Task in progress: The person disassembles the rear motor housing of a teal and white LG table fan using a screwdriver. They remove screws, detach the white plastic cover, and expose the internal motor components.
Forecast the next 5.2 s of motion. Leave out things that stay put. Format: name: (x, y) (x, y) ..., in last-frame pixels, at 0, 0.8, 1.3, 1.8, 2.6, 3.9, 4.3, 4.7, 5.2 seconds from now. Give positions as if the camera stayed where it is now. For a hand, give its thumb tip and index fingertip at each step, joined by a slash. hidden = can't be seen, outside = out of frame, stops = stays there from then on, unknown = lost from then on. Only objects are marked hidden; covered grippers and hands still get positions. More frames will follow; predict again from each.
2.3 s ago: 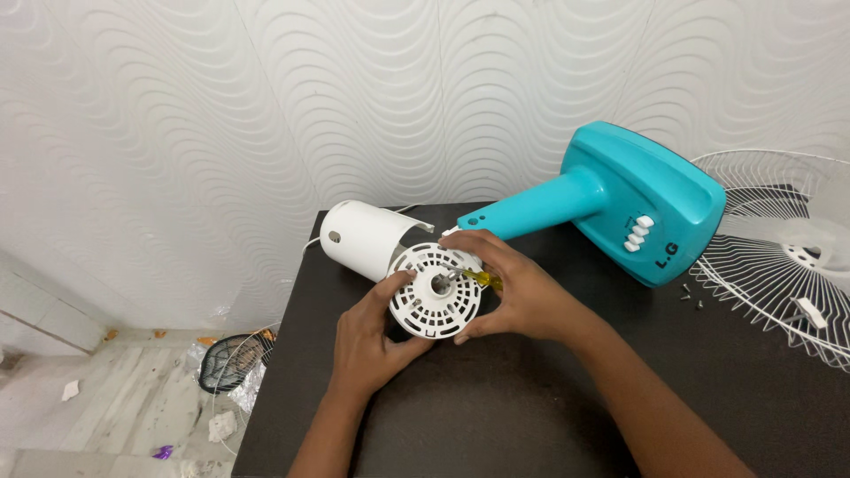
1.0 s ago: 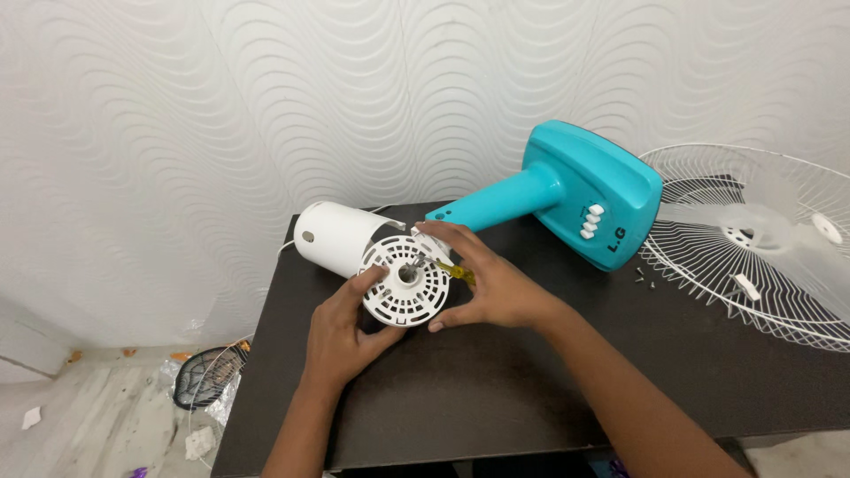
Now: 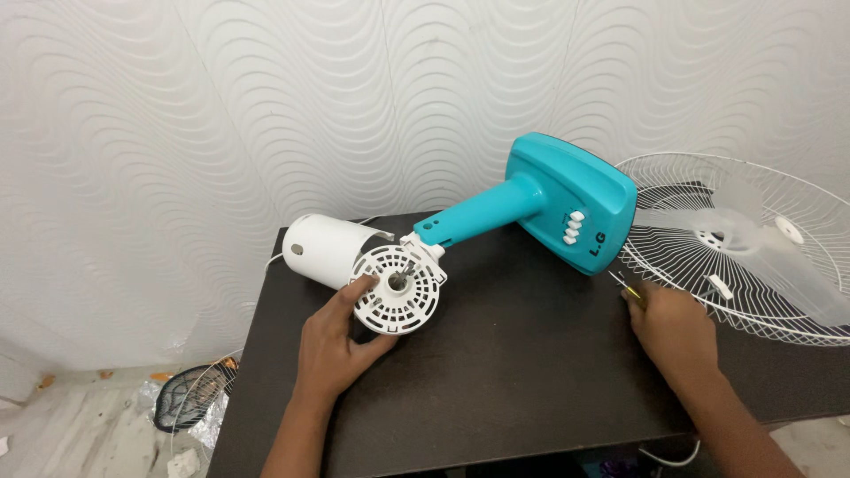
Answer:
yellow-handled screwdriver: (631, 291) (626, 289) (628, 290) (629, 296) (622, 294) (475, 286) (445, 325) (441, 309) (440, 302)
small metal screw: hidden hidden hidden hidden hidden (434, 294) (412, 290) (409, 295) (404, 294)
right hand: (625, 298)/(640, 294) (622, 296)/(629, 287) (622, 296)/(638, 298) (626, 311)/(631, 285) (619, 303)/(617, 280) (445, 302)/(441, 294) (433, 324)/(427, 310) (426, 314)/(423, 304) (415, 306)/(413, 293)

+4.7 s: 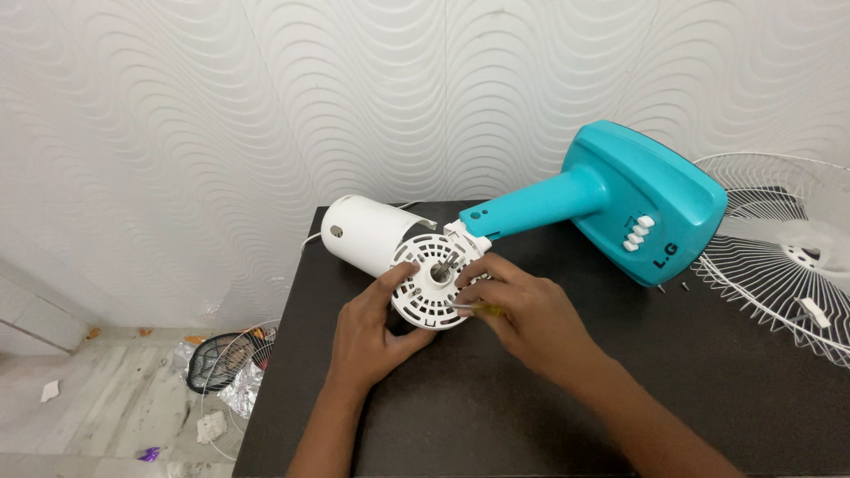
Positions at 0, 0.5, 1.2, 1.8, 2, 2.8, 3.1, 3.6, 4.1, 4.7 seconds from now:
yellow-handled screwdriver: (486, 309) (485, 302) (460, 310) (475, 304) (467, 305) (511, 294) (507, 286) (502, 279) (485, 292) (474, 283)
right hand: (470, 314)/(467, 302) (458, 304)/(457, 290) (460, 303)/(456, 293) (463, 304)/(460, 291) (466, 302)/(458, 292) (511, 313)/(508, 296) (522, 302)/(493, 280) (521, 301)/(479, 281) (510, 304)/(486, 296) (483, 293)/(461, 244)

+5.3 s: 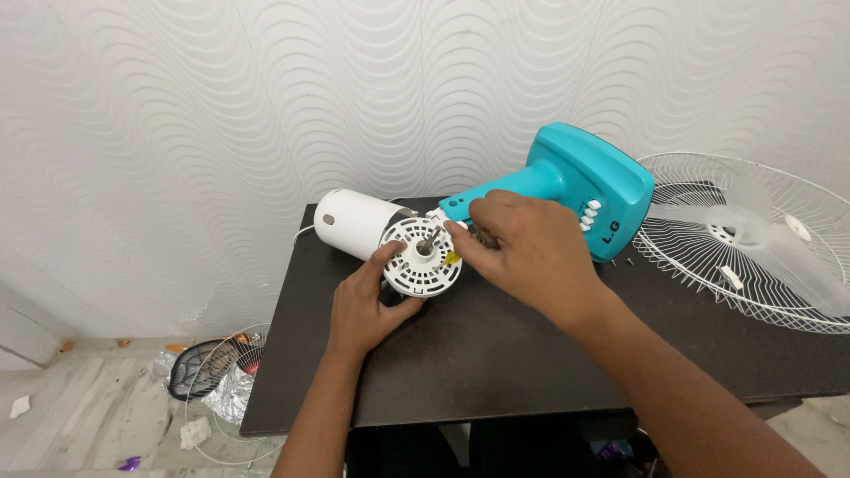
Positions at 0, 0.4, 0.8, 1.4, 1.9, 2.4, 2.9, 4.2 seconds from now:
yellow-handled screwdriver: (460, 252) (458, 241) (458, 244) (470, 246) (461, 254) (464, 243) (461, 242) (446, 232)
right hand: (452, 232)/(485, 236) (454, 241)/(456, 220) (452, 243)/(473, 231) (459, 247)/(471, 233) (453, 247)/(484, 250) (461, 247)/(473, 231) (456, 231)/(484, 233) (430, 217)/(456, 204)

